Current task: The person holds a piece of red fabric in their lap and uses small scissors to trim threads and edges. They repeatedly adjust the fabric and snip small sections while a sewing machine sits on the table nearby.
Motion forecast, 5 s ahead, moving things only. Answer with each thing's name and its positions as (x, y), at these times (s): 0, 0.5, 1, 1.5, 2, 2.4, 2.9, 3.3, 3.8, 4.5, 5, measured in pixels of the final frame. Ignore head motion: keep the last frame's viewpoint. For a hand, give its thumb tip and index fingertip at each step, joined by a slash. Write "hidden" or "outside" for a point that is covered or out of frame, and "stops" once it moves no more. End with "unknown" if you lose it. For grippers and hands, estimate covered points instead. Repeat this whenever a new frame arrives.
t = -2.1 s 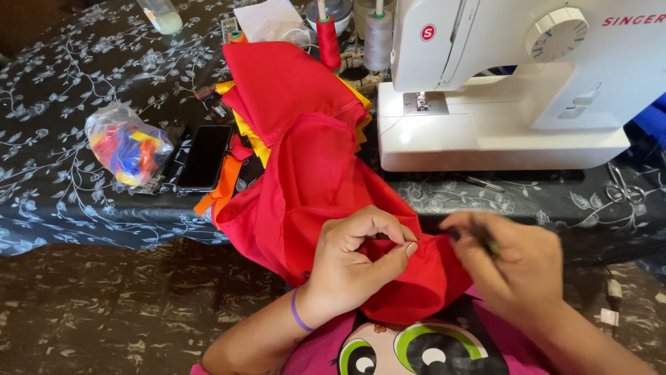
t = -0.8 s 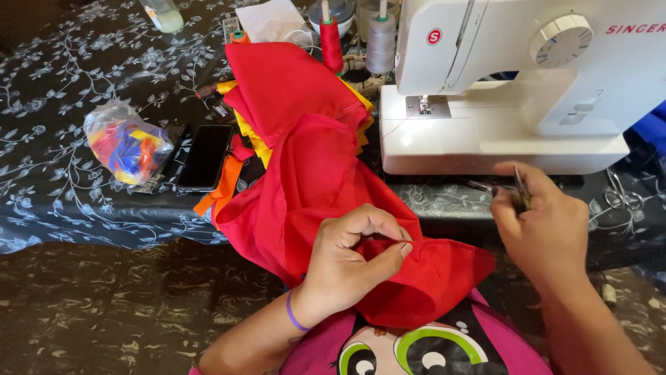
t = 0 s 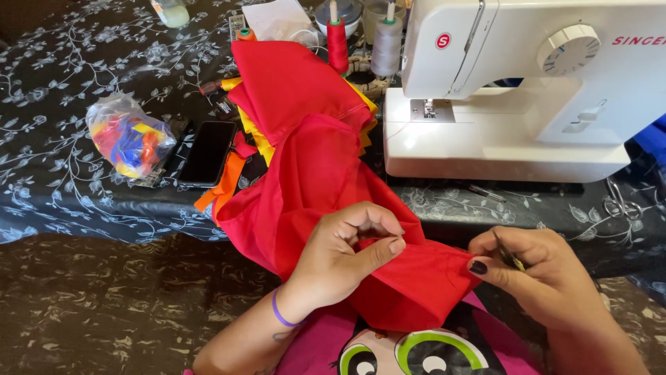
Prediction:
yellow-handled thread snips: (511, 256) (521, 244) (462, 313) (461, 312) (465, 313) (465, 313) (461, 306) (471, 316) (462, 312) (468, 312) (461, 311)
left hand: (401, 243)/(398, 237) (413, 252)/(418, 250) (423, 256)/(432, 253) (423, 256)/(431, 254) (426, 258)/(433, 258) (426, 257)/(433, 257) (432, 259)/(438, 259) (427, 255)/(434, 255) (430, 257)/(439, 256) stops
right hand: (473, 265)/(475, 267) (501, 240)/(484, 249) (436, 282)/(456, 330) (432, 280)/(454, 331) (434, 281)/(462, 334) (433, 280)/(459, 334) (437, 271)/(456, 323) (444, 281)/(466, 336) (434, 277)/(456, 332) (440, 277)/(463, 332) (433, 277)/(455, 330)

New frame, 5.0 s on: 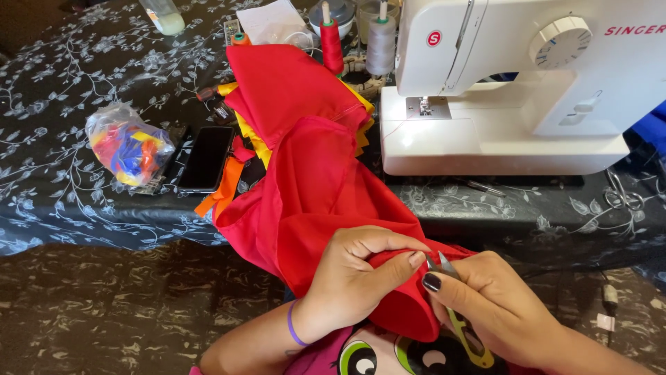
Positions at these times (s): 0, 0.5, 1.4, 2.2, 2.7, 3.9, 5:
yellow-handled thread snips: (456, 309) (457, 312) (449, 305) (449, 305) (448, 306) (460, 303) (444, 322)
left hand: (423, 256)/(432, 254) (423, 255)/(432, 254) (424, 256)/(434, 253) (423, 256)/(430, 251) (422, 251)/(431, 247) (426, 263)/(426, 258) (402, 267)/(385, 289)
right hand: (426, 276)/(450, 328) (428, 277)/(452, 331) (430, 271)/(444, 316) (429, 265)/(450, 310) (428, 271)/(462, 314) (438, 264)/(459, 318) (416, 291)/(439, 339)

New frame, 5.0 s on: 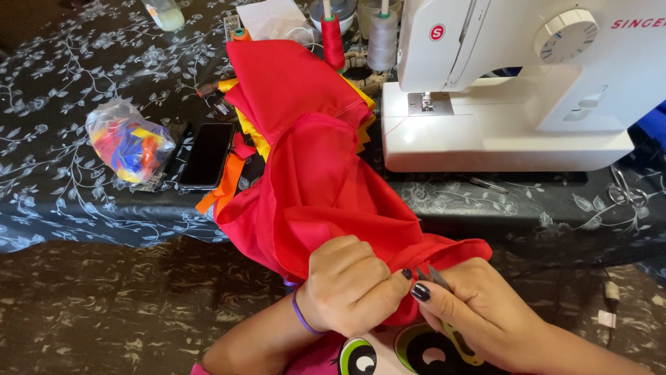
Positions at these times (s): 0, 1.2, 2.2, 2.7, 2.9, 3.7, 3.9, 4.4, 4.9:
yellow-handled thread snips: (446, 317) (454, 305) (459, 301) (457, 302) (457, 301) (456, 301) (458, 297) (458, 303) (455, 302)
left hand: (404, 263)/(387, 284) (422, 256)/(407, 253) (414, 241)/(421, 235) (415, 242)/(438, 241) (414, 241)/(436, 237) (414, 243)/(434, 233) (419, 249)/(439, 238) (416, 242)/(436, 236) (414, 241)/(436, 236)
right hand: (418, 286)/(441, 334) (428, 269)/(449, 325) (434, 264)/(450, 317) (428, 264)/(450, 322) (430, 263)/(450, 319) (428, 262)/(449, 319) (435, 258)/(452, 312) (431, 264)/(452, 321) (428, 264)/(449, 320)

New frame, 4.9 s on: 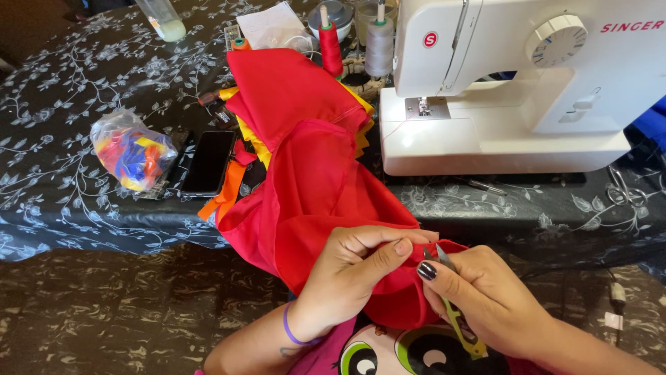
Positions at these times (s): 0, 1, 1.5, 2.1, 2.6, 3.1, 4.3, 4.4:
yellow-handled thread snips: (451, 303) (458, 294) (453, 303) (452, 303) (453, 303) (454, 299) (494, 268) (471, 276)
left hand: (408, 243)/(430, 237) (416, 250)/(433, 241) (412, 240)/(433, 239) (411, 240)/(433, 239) (410, 238)/(432, 240) (413, 240)/(433, 241) (422, 258)/(428, 251) (416, 257)/(421, 247)
right hand: (423, 266)/(445, 321) (439, 256)/(455, 307) (428, 264)/(451, 315) (426, 264)/(452, 316) (428, 266)/(454, 318) (430, 259)/(452, 309) (456, 250)/(442, 230) (437, 255)/(428, 242)

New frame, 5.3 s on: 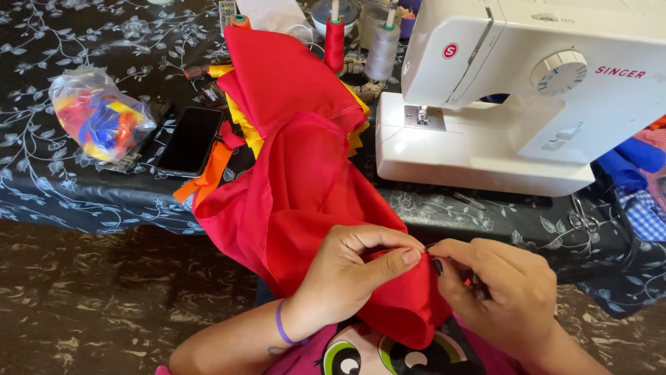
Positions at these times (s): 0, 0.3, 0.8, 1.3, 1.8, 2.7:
yellow-handled thread snips: (475, 283) (473, 288) (491, 271) (499, 266) (493, 324) (461, 316)
left hand: (418, 254)/(426, 250) (419, 256)/(425, 250) (419, 254)/(425, 251) (428, 268)/(430, 257) (425, 263)/(431, 257) (427, 262)/(439, 265)
right hand: (450, 254)/(434, 252) (454, 252)/(439, 254) (461, 252)/(446, 234) (470, 260)/(455, 263) (470, 280)/(448, 323) (436, 273)/(441, 321)

